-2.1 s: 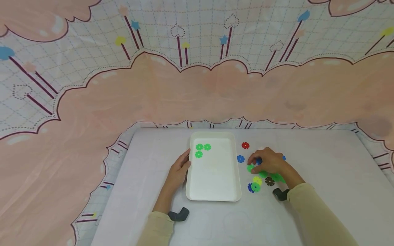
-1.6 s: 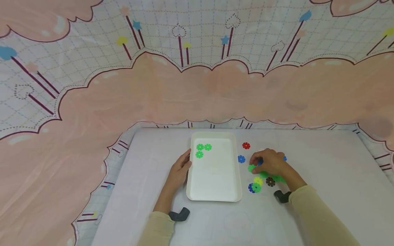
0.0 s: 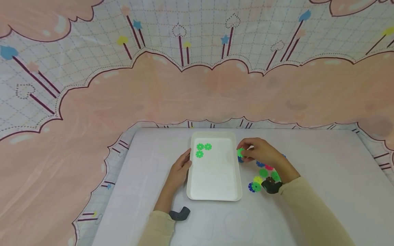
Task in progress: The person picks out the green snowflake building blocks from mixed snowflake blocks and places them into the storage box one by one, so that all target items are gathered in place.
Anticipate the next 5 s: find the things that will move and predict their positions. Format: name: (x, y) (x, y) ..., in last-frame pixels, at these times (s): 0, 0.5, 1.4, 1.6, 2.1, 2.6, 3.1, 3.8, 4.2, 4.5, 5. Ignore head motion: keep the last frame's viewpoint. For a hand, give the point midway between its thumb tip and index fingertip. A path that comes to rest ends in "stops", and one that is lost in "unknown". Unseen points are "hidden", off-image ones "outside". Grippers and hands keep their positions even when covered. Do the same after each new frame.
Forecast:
green snowflake block: (240, 152) (226, 148) (211, 150) (210, 153) stops
right hand: (235, 151) (220, 148) (208, 149) (207, 151) stops

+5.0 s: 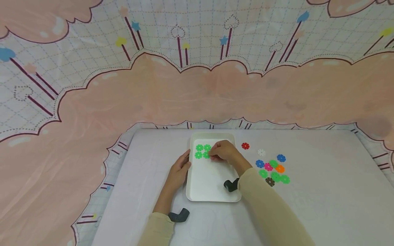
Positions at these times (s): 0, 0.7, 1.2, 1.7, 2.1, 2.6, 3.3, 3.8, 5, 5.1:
right hand: (206, 153) (220, 146) (245, 146) (262, 153) (268, 160) (267, 163) (268, 165) (270, 164) (267, 158) (266, 158)

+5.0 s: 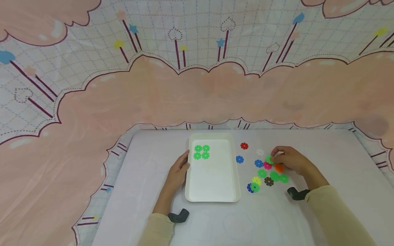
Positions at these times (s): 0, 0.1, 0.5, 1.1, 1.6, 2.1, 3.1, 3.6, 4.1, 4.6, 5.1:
green snowflake block: (270, 160) (268, 159) (263, 157) (252, 154) (238, 152) (223, 152) (204, 159) (200, 160) (197, 164) stops
right hand: (266, 158) (264, 158) (259, 157) (248, 153) (234, 151) (220, 151) (200, 156) (197, 159) (196, 162) stops

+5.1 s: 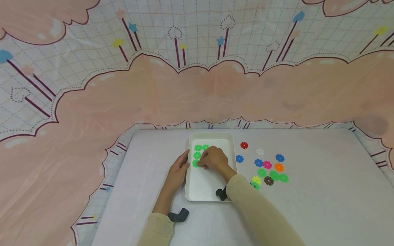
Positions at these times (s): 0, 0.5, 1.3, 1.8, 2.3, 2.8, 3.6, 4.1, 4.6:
right hand: (196, 163) (196, 162) (196, 162) (200, 153) (218, 151) (237, 162) (247, 183) stops

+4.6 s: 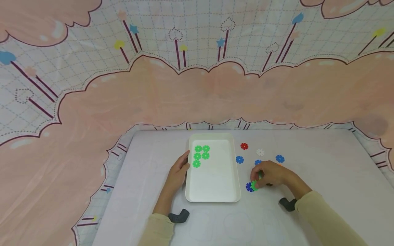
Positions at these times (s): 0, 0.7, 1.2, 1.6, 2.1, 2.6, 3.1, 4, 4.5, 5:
green snowflake block: (254, 185) (253, 181) (251, 173) (244, 165) (231, 159) (221, 158) (213, 159) (207, 164) stops
right hand: (249, 184) (248, 179) (247, 171) (241, 163) (228, 157) (218, 157) (210, 159) (205, 163) stops

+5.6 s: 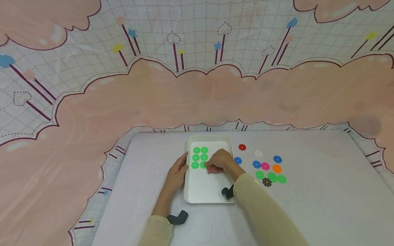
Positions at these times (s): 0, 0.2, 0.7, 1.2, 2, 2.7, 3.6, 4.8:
green snowflake block: (273, 178) (273, 178) (273, 178) (273, 178) (273, 178) (273, 178) (273, 176) (266, 166)
right hand: (203, 164) (202, 164) (203, 164) (211, 155) (251, 165) (271, 177) (270, 175) (261, 165)

